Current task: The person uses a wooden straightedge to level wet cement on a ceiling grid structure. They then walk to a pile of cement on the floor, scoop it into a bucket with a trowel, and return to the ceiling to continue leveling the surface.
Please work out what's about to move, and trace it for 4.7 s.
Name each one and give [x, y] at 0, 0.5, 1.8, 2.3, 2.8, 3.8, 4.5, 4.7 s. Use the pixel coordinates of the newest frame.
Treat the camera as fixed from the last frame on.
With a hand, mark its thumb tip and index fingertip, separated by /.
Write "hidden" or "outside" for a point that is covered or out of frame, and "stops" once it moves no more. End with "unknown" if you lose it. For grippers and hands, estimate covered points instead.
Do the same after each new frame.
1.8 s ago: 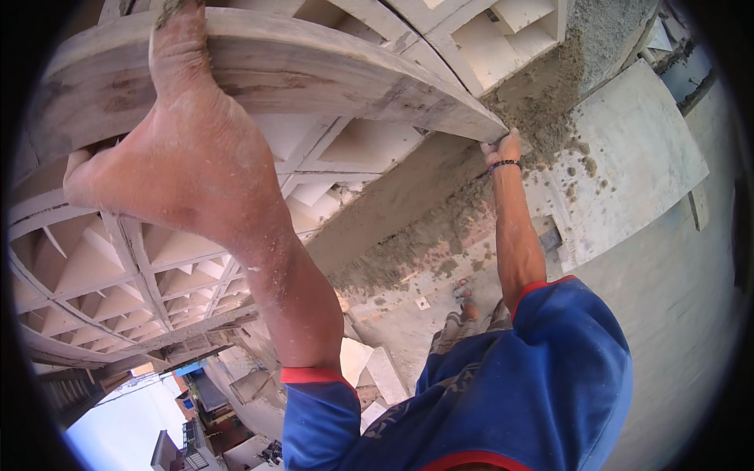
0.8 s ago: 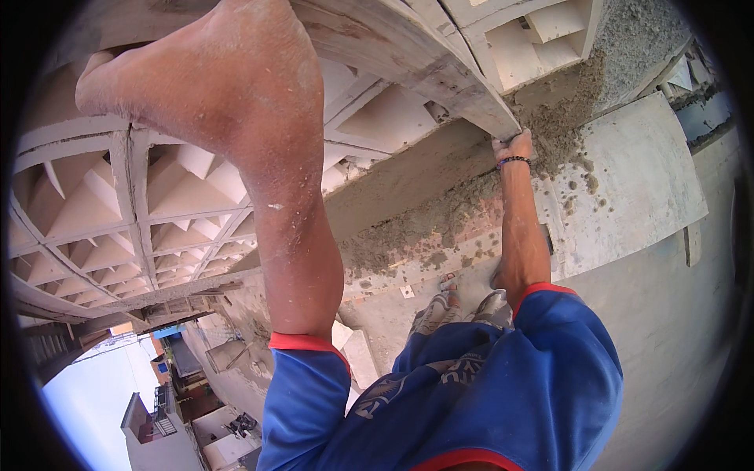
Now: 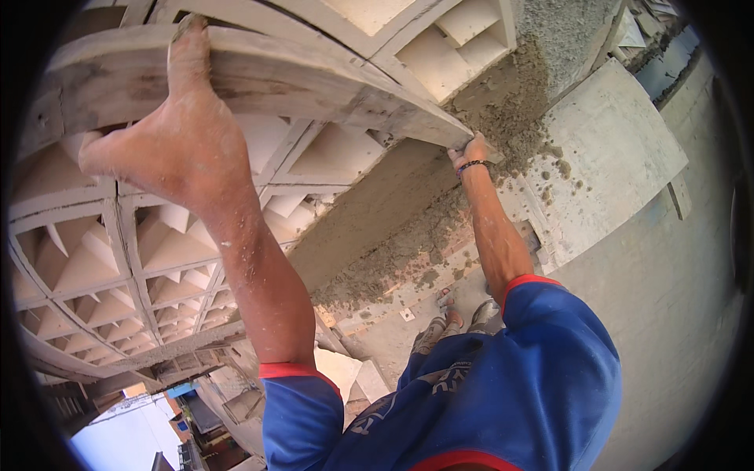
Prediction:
long wooden straightedge: [283, 80] [295, 85] [357, 56] [355, 38] [374, 21] [375, 7] [311, 132] [296, 160]
left hand: [190, 37]/[120, 95] [184, 15]/[108, 93] outside outside outside outside [232, 95]/[120, 117] [222, 123]/[127, 158]
right hand: [476, 131]/[469, 135] [469, 131]/[468, 137] [502, 119]/[494, 122] [503, 116]/[497, 119] [514, 106]/[503, 109] [518, 104]/[507, 108] [466, 149]/[459, 155] [454, 157]/[449, 162]

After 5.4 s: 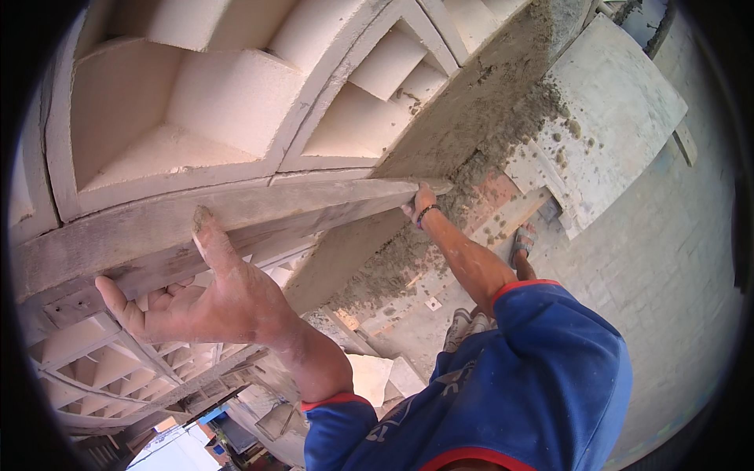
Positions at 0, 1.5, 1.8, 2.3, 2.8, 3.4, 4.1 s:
long wooden straightedge: [271, 212] [267, 255] [292, 224] [331, 156] [370, 87] [349, 273] [316, 363]
left hand: [200, 219]/[103, 269] [157, 297]/[130, 344] [171, 271]/[138, 329] [212, 172]/[140, 261] [292, 64]/[176, 140] [192, 449]/[154, 371] [211, 437]/[194, 422]
right hand: [420, 183]/[413, 190] [429, 173]/[433, 175] [459, 139]/[463, 140] [501, 93]/[499, 96] [534, 55]/[534, 62] [476, 164]/[475, 165] [460, 225]/[467, 221]

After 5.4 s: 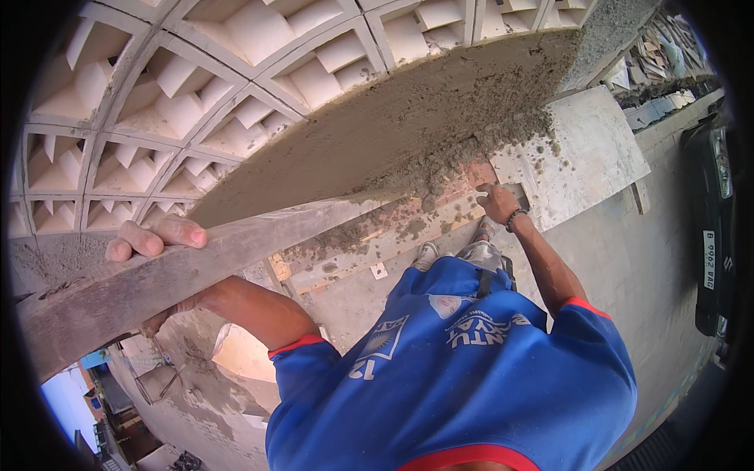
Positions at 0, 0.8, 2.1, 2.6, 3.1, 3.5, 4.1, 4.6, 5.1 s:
long wooden straightedge: [230, 247] [241, 261] [268, 305] [260, 326] [252, 349] [246, 369] [247, 370] [211, 339] [219, 298]
left hand: [163, 346]/[128, 248] [91, 334]/[93, 260] unknown
right hand: [479, 201]/[478, 190] [369, 226]/[344, 193] [411, 200]/[390, 179] [425, 156]/[429, 155] [487, 197]/[491, 185] [504, 206]/[505, 191] [493, 202]/[491, 197] [511, 200]/[508, 191] [500, 199]/[498, 188]

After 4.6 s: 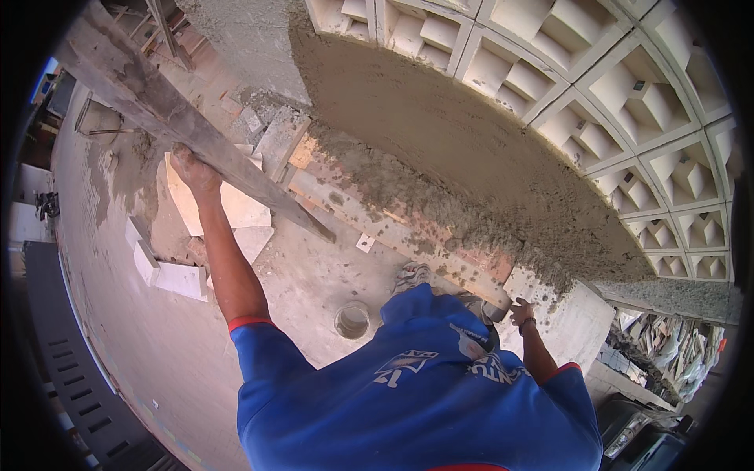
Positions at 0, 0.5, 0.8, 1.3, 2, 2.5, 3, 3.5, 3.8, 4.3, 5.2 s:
long wooden straightedge: [200, 139] [252, 118] [273, 72] [286, 67] [269, 91] [304, 146] stops
left hand: [179, 152]/[195, 124] [253, 93]/[219, 83] [274, 59]/[240, 51] [279, 33]/[254, 24] [284, 16]/[254, 8] [417, 236]/[413, 219] [424, 300]/[413, 294] [395, 339]/[391, 338] [403, 359]/[398, 358] [450, 384]/[447, 385] [372, 439]/[376, 438]
right hand: [510, 308]/[512, 299] [508, 300]/[512, 291] [504, 307]/[506, 299] [503, 307]/[502, 301] [499, 335]/[504, 329] [495, 342]/[500, 336] [544, 339]/[539, 340] [535, 256]/[534, 253] [524, 259]/[526, 254] [559, 280]/[561, 270] [474, 365]/[473, 354]

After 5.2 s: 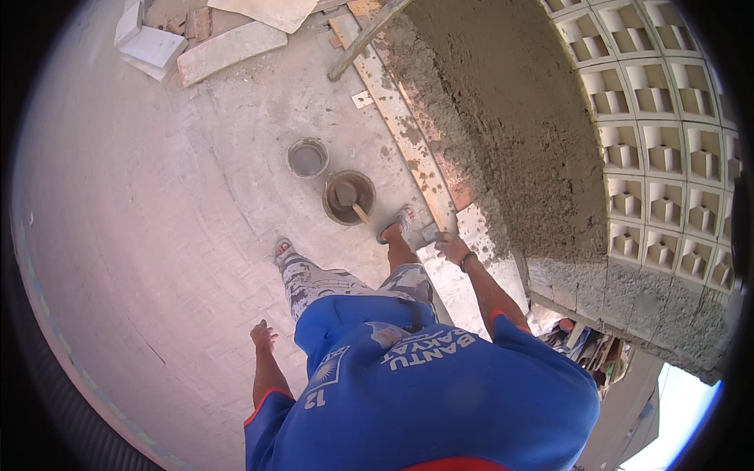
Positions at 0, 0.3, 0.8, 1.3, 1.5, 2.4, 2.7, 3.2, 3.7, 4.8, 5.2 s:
large cement-stained bucket: [349, 197] [349, 197] [349, 197] [349, 197] [349, 197] [350, 194] [352, 206] [228, 241] [162, 345] [45, 268] [28, 223]
wooden-handled trowel: [350, 199] [350, 199] [350, 199] [350, 199] [350, 199] [349, 199] [367, 207] [434, 295] [362, 316] [143, 145] [104, 172]
left hand: [262, 318]/[265, 321] [174, 251]/[175, 247] [236, 297]/[237, 297] [283, 253]/[280, 248] [304, 251]/[300, 249] [328, 212]/[324, 212] [323, 220]/[320, 219] [202, 250]/[212, 256] [171, 343]/[171, 344] [65, 276]/[68, 278] [39, 228]/[43, 229]
right hand: [439, 244]/[438, 236] [417, 303]/[417, 292] [383, 370]/[380, 366] [402, 345]/[403, 337] [420, 314]/[419, 305] [348, 218]/[349, 216] [369, 235]/[374, 226] [421, 305]/[424, 306] [352, 330]/[358, 336] [139, 174]/[152, 176] [101, 191]/[106, 197]

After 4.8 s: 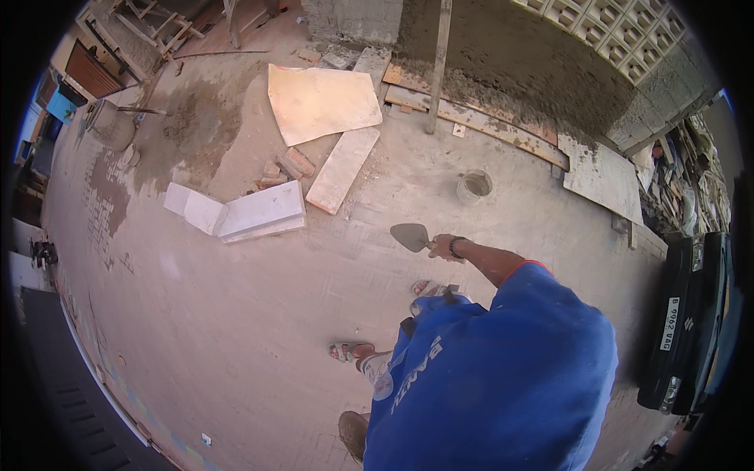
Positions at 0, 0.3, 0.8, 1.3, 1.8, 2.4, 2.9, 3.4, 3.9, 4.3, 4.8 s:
large cement-stained bucket: [353, 433] [269, 426] [198, 380] [179, 382] [113, 303] [107, 187] [129, 144] [144, 136] [174, 160] [183, 168] [166, 155]
wooden-handled trowel: [413, 238] [380, 291] [272, 269] [160, 221] [160, 234] [138, 170] [131, 186] [138, 134] [167, 159] [168, 173] [162, 147]
hoe with long wooden handle: [141, 110] [141, 110] [141, 110] [141, 110] [141, 110] [141, 110] [141, 110] [141, 110] [149, 111] [152, 115] [155, 135]
left hand: [369, 425]/[369, 426] [276, 424]/[280, 422] [207, 395]/[213, 393] [186, 390]/[192, 390] [118, 317]/[122, 317] [103, 197]/[105, 199] [122, 152]/[126, 153] [136, 141]/[142, 140] [137, 120]/[138, 119] [134, 123]/[135, 121] [128, 154]/[128, 152]
right hand: [431, 256]/[438, 253] [387, 308]/[397, 308] [285, 281]/[295, 279] [170, 233]/[177, 226] [167, 246]/[171, 247] [139, 188]/[141, 189] [127, 202]/[129, 205] [137, 145]/[141, 147] [167, 169]/[168, 170] [174, 176]/[175, 178] [157, 160]/[159, 162]

